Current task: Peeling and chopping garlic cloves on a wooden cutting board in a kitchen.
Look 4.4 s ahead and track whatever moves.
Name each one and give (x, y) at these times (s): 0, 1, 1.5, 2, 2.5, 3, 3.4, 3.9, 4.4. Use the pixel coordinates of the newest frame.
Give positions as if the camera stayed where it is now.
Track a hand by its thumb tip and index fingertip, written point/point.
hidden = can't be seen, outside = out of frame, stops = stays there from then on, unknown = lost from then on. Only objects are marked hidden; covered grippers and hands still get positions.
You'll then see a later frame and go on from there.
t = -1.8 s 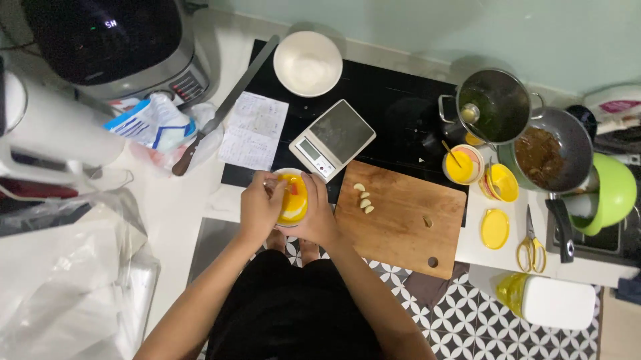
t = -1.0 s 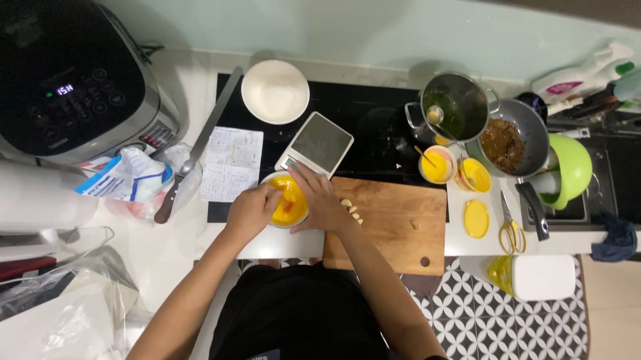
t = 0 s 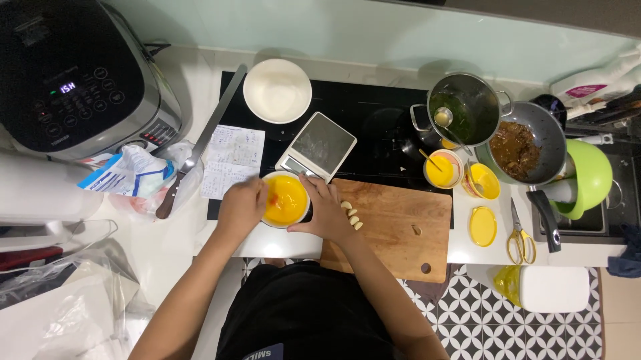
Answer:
red silicone brush with clear handle: (269, 199) (276, 206) (280, 197) (279, 209) (284, 202) (265, 201) (270, 199) (266, 203) (261, 202)
left hand: (268, 192)/(267, 192) (270, 188)/(266, 188) (275, 196)/(275, 191) (272, 203)/(269, 207) (271, 200)/(271, 194) (262, 192)/(258, 192) (262, 193)/(261, 190) (252, 199)/(251, 197) (248, 200)/(246, 198)
right hand: (289, 234)/(301, 176) (288, 235)/(302, 177) (288, 236)/(303, 177) (288, 235)/(304, 178) (288, 236)/(302, 177) (286, 236)/(299, 176) (275, 237)/(292, 173) (312, 192)/(306, 189) (305, 181)/(299, 180)

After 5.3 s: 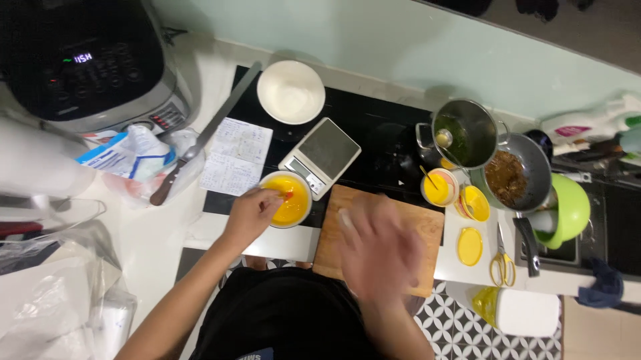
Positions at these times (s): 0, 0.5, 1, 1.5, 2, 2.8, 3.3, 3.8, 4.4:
red silicone brush with clear handle: (282, 195) (284, 199) (285, 200) (284, 197) (274, 212) (282, 217) (276, 200) (268, 199) (269, 201)
left hand: (280, 204)/(276, 193) (275, 192)/(272, 190) (274, 193)/(271, 191) (275, 192)/(272, 192) (273, 205)/(267, 207) (283, 201)/(279, 202) (272, 201)/(270, 198) (265, 192)/(261, 193) (265, 194)/(261, 195)

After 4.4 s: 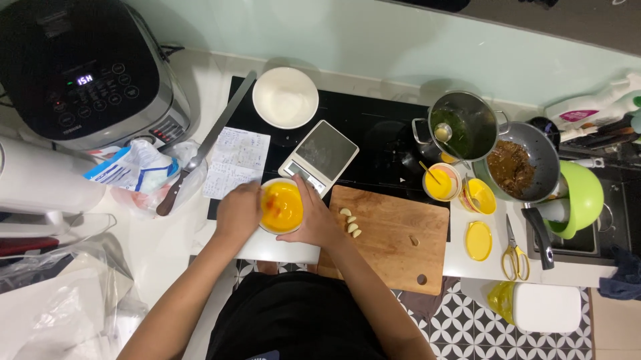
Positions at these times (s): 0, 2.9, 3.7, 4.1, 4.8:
small white bowl of yellow mixture: (280, 206) hidden (269, 211) (284, 201) (290, 197)

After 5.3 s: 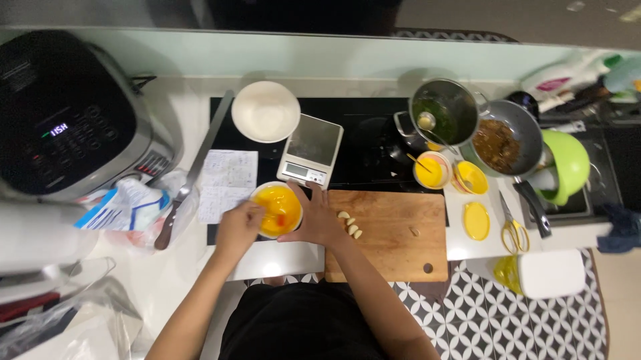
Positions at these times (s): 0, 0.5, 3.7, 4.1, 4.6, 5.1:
red silicone brush with clear handle: (270, 215) (263, 205) (258, 208) stops
black kitchen knife: hidden hidden hidden (440, 203) (334, 243) (351, 245)
left hand: (260, 208)/(258, 206) (253, 202)/(251, 199) (469, 258)/(462, 252) (495, 228)/(483, 209) (345, 274)/(341, 268) (353, 272)/(343, 252)
right hand: (279, 243)/(290, 182) (334, 209)/(338, 196) outside (511, 226)/(505, 224) (354, 230)/(352, 217) (389, 227)/(384, 223)

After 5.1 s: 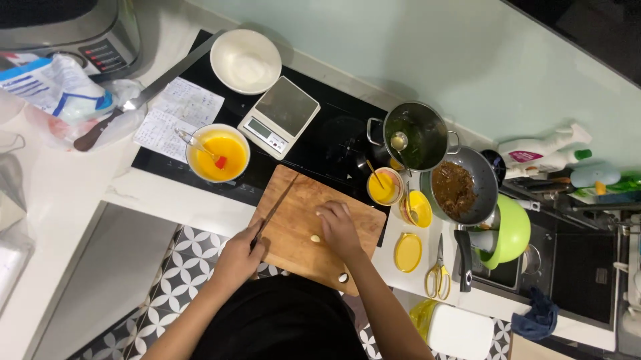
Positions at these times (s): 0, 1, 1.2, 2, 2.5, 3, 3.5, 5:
black kitchen knife: (271, 215) (269, 224) (269, 226) (274, 217) (287, 227) (285, 231) (279, 229) (291, 226)
left hand: (261, 241)/(261, 219) (260, 260)/(268, 226) (262, 260)/(268, 227) (267, 254)/(269, 224) (273, 250)/(282, 233) (278, 257)/(283, 232) (267, 260)/(278, 228) (284, 257)/(287, 234)
right hand: (319, 216)/(315, 209) (249, 188)/(260, 184) (247, 185)/(258, 182) (277, 164)/(277, 162) (304, 223)/(304, 216) (275, 186)/(289, 162) (266, 184)/(281, 159) (314, 190)/(316, 188)

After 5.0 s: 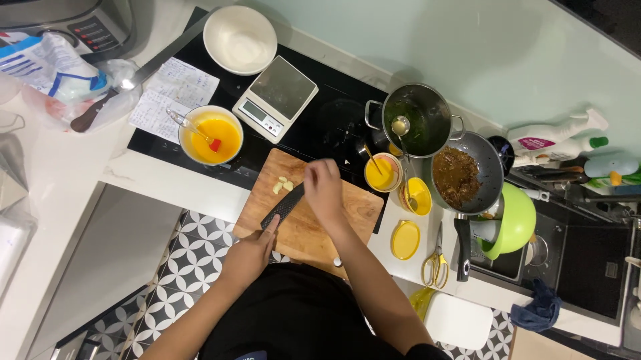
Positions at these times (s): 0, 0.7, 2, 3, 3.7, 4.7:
left hand: (274, 239)/(278, 216) (266, 247)/(274, 215) (279, 235)/(283, 212) (271, 245)/(284, 216) (270, 241)/(284, 215) (281, 234)/(277, 231)
right hand: (306, 173)/(308, 171) (265, 166)/(285, 145) (320, 219)/(320, 201) (280, 171)/(298, 153) (280, 167)/(296, 151) (306, 203)/(309, 194)

